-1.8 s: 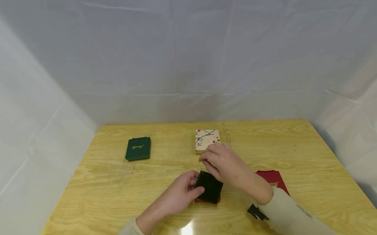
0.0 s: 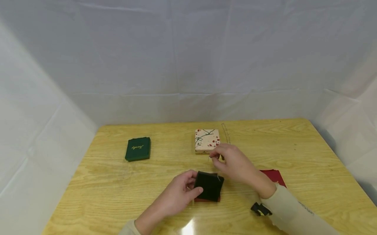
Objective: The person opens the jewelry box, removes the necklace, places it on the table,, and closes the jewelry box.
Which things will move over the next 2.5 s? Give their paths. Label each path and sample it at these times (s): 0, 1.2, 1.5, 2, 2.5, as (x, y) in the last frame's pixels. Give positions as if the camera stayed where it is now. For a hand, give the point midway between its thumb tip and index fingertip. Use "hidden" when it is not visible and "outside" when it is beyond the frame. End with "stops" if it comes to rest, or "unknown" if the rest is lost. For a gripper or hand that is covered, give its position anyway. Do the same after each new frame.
silver pendant necklace: (216, 170) (220, 165) (221, 165) (220, 163) (219, 160)
right hand: (205, 157) (219, 157) (220, 157) (217, 155) (214, 152)

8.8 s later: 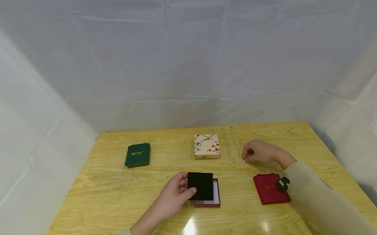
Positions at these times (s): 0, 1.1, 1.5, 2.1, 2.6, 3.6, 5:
black velvet box insert: (200, 186) (202, 184) (202, 182) (204, 182) (206, 184) (215, 186) (217, 191)
left hand: (187, 178) (190, 177) (190, 176) (193, 175) (195, 178) (191, 178) (194, 188)
right hand: (237, 159) (232, 157) (223, 163) (208, 178) (204, 183) (212, 186) (214, 190)

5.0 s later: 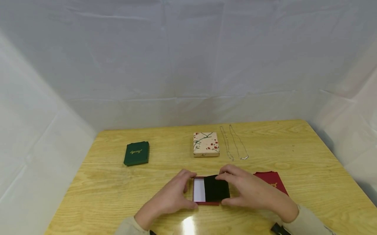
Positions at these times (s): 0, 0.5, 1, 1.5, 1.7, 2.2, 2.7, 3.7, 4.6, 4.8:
black velvet box insert: (216, 189) (214, 189) (211, 190) (207, 190) stops
right hand: (212, 188) (211, 190) (208, 192) (205, 193) (204, 193) (202, 193) (202, 192) stops

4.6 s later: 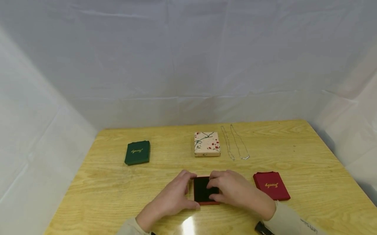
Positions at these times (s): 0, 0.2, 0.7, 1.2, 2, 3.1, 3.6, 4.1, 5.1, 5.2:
red jewelry box lid with gold lettering: (272, 185) (272, 185) (272, 185) (272, 185) (268, 185) (264, 184) (250, 180) (229, 181) (206, 187) (206, 187)
right hand: (202, 191) (202, 189) (215, 184) (234, 178) (256, 184) (255, 183) (241, 179) (220, 180) (200, 186) (200, 186)

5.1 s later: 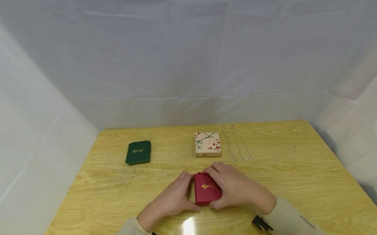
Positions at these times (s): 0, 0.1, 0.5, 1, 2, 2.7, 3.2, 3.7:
red jewelry box base: (206, 204) (206, 204) (206, 204) (206, 204) (209, 205) (210, 203) (200, 202) (189, 196)
red jewelry box lid with gold lettering: (208, 187) (208, 187) (208, 188) (207, 189) (208, 189) (206, 188) (202, 185) (194, 179)
left hand: (195, 189) (194, 189) (194, 190) (195, 188) (197, 187) (195, 186) (191, 182) (184, 177)
right hand: (200, 186) (200, 186) (200, 186) (201, 187) (201, 188) (202, 186) (208, 181) (215, 183)

